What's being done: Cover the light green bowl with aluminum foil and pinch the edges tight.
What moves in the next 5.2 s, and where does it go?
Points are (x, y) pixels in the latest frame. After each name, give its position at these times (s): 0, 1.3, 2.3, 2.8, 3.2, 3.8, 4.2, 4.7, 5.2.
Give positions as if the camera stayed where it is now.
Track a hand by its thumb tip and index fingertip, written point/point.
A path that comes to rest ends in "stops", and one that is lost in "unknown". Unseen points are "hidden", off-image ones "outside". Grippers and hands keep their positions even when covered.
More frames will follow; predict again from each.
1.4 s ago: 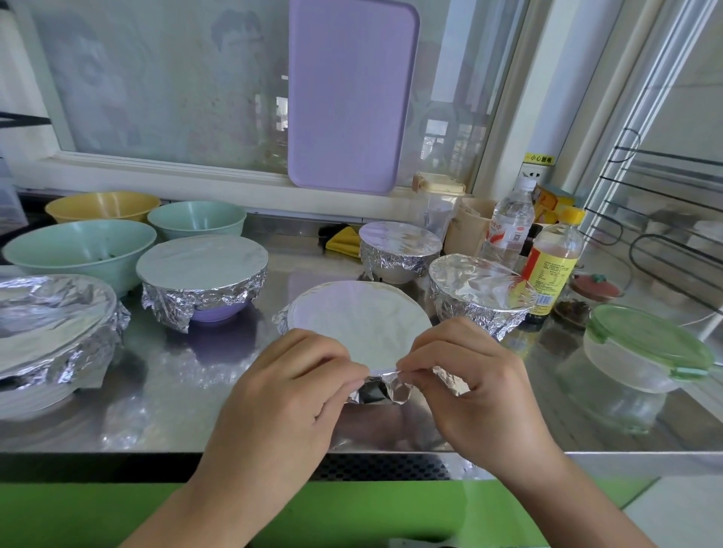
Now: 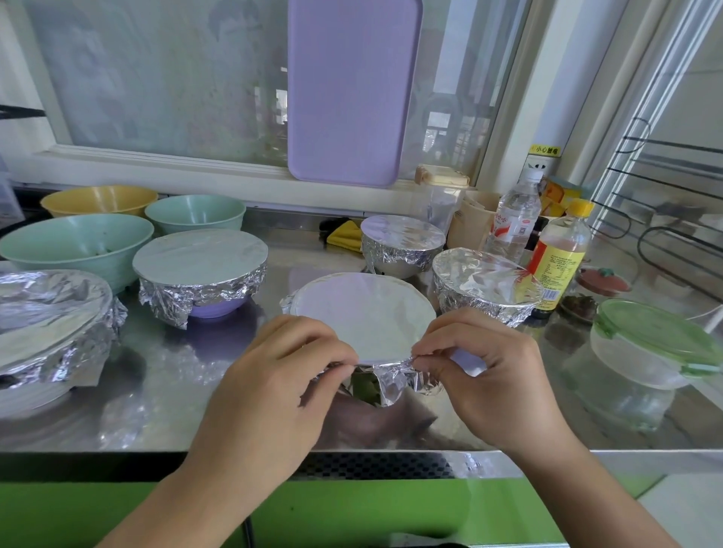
foil-covered light green bowl: (361, 328) (358, 327) (363, 327) (352, 334) (343, 333) (346, 337) (348, 338) (349, 337) (354, 336)
left hand: (346, 371)/(350, 371) (338, 369)/(339, 370) (349, 311)/(331, 270) (329, 316)/(315, 306) (337, 317)/(315, 292) (341, 274)/(333, 302) (337, 267)/(330, 297) (399, 329)/(365, 281) (416, 371)/(357, 284)
right hand: (421, 358)/(422, 356) (424, 356)/(432, 340) (420, 308)/(413, 311) (420, 306)/(415, 325) (385, 308)/(404, 328) (371, 301)/(386, 318) (374, 296)/(375, 313) (421, 304)/(409, 303) (392, 393)/(407, 381)

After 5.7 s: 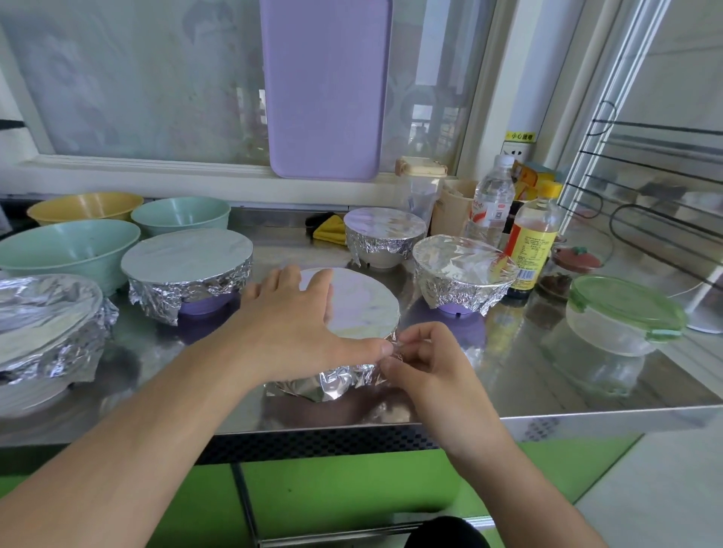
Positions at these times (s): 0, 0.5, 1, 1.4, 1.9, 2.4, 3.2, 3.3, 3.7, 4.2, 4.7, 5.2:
foil-covered light green bowl: (333, 319) (334, 319) (334, 318) (334, 319) (335, 319) (334, 320) (335, 319) (336, 320) (332, 320) (323, 321) (312, 324) (315, 325)
left hand: (391, 350)/(336, 286) (390, 350)/(332, 299) (389, 348)/(334, 285) (388, 350)/(331, 304) (389, 351)/(330, 309) (388, 351)/(334, 296) (387, 351)/(338, 288) (387, 352)/(337, 283) (390, 351)/(338, 292) (374, 361)/(322, 261) (308, 383)/(262, 327) (274, 382)/(278, 388)
right hand: (380, 361)/(398, 344) (399, 383)/(410, 370) (401, 369)/(408, 344) (389, 390)/(405, 368) (385, 369)/(393, 372) (382, 369)/(379, 366) (405, 352)/(412, 357) (421, 334)/(416, 325) (408, 365)/(361, 309) (315, 278)/(319, 269) (287, 291)/(307, 257) (287, 297)/(311, 261)

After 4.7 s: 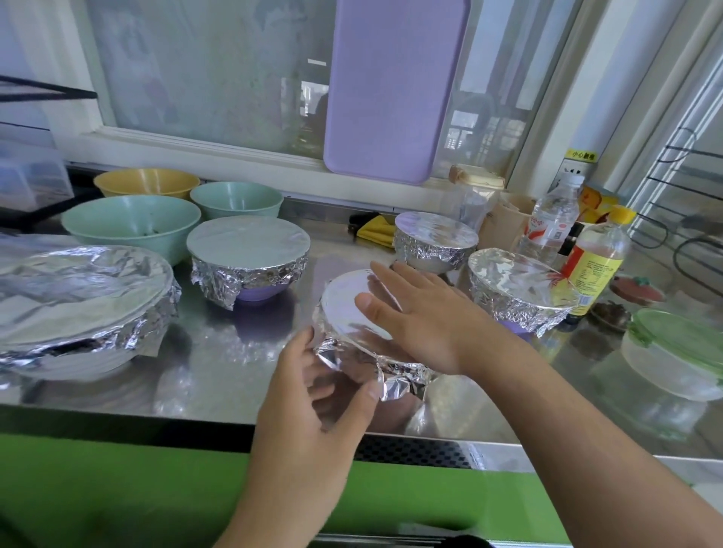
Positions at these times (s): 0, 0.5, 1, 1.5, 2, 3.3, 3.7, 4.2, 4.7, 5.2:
left hand: (382, 389)/(331, 325) (338, 382)/(341, 389) (325, 377)/(304, 350) (317, 388)/(313, 385) (363, 389)/(349, 366) (342, 365)/(335, 367) (318, 369)/(302, 315) unknown

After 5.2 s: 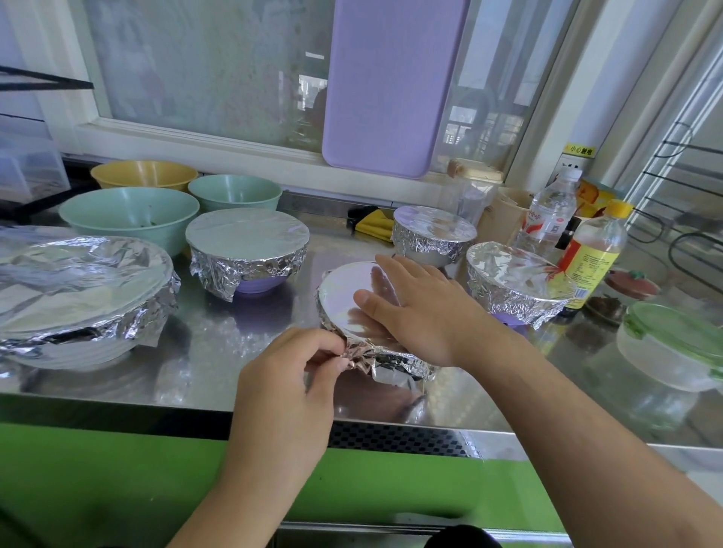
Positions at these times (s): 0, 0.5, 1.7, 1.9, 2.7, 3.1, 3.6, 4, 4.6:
foil-covered light green bowl: (376, 319) (377, 319) (395, 313) (392, 314) (395, 312) (394, 309) (393, 311) (394, 312) (391, 305)
left hand: (342, 363)/(348, 361) (326, 368)/(324, 336) (410, 388)/(350, 256) (399, 401)/(321, 252) (404, 328)/(335, 234) (418, 342)/(335, 248) (419, 352)/(336, 254) (420, 376)/(340, 249) (412, 343)/(331, 252)
right hand: (357, 290)/(375, 257) (361, 283)/(378, 250) (408, 386)/(442, 274) (411, 387)/(458, 268) (448, 320)/(452, 266) (454, 309)/(444, 270) (446, 263)/(426, 253) (446, 261)/(413, 276) (454, 280)/(429, 288)

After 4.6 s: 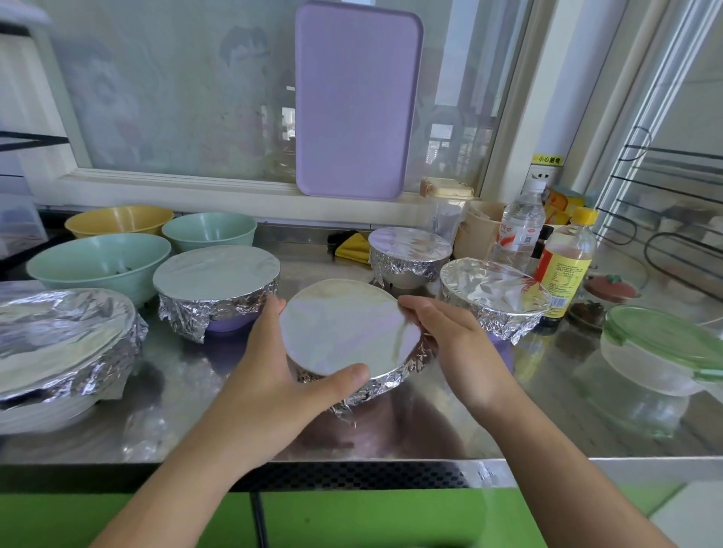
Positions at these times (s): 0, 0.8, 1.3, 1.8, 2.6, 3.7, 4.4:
foil-covered light green bowl: (351, 337) (359, 342) (363, 345) (353, 334) (346, 332) (340, 326) (346, 323)
left hand: (369, 377)/(292, 287) (336, 325)/(301, 286) (405, 380)/(316, 297) (352, 365)/(319, 300) (381, 411)/(341, 392) (342, 393)/(304, 373) (399, 369)/(337, 258)
right hand: (419, 304)/(392, 315) (424, 299)/(433, 342) (393, 286)/(394, 316) (420, 334)/(398, 327) (387, 382)/(404, 371) (395, 379)/(406, 382) (387, 375)/(401, 378)

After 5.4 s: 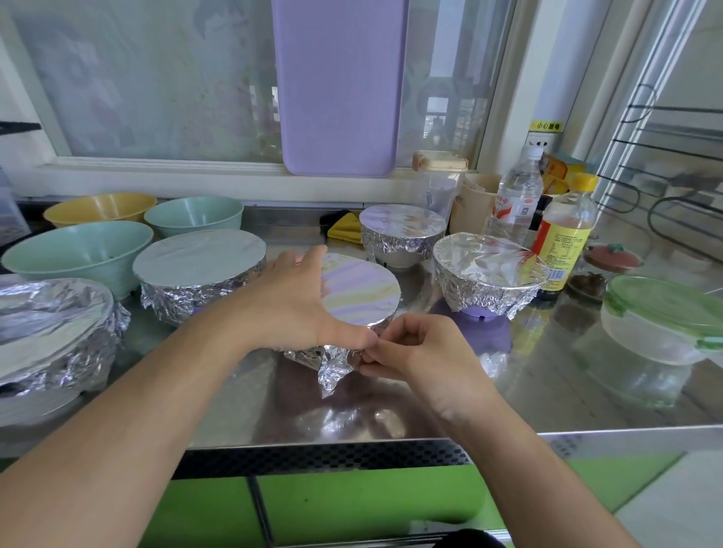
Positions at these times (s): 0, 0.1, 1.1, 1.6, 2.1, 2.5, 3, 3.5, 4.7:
left hand: (378, 348)/(334, 245) (376, 347)/(331, 247) (384, 344)/(327, 253) (374, 357)/(337, 252) (375, 361)/(344, 254) (373, 360)/(342, 256) (366, 360)/(350, 263) stops
right hand: (367, 350)/(377, 355) (368, 357)/(380, 354) (316, 381)/(326, 393) (400, 349)/(370, 325) (389, 359)/(394, 337) (390, 356)/(389, 352) (398, 369)/(394, 372) (394, 341)/(388, 343) (417, 374)/(393, 370)

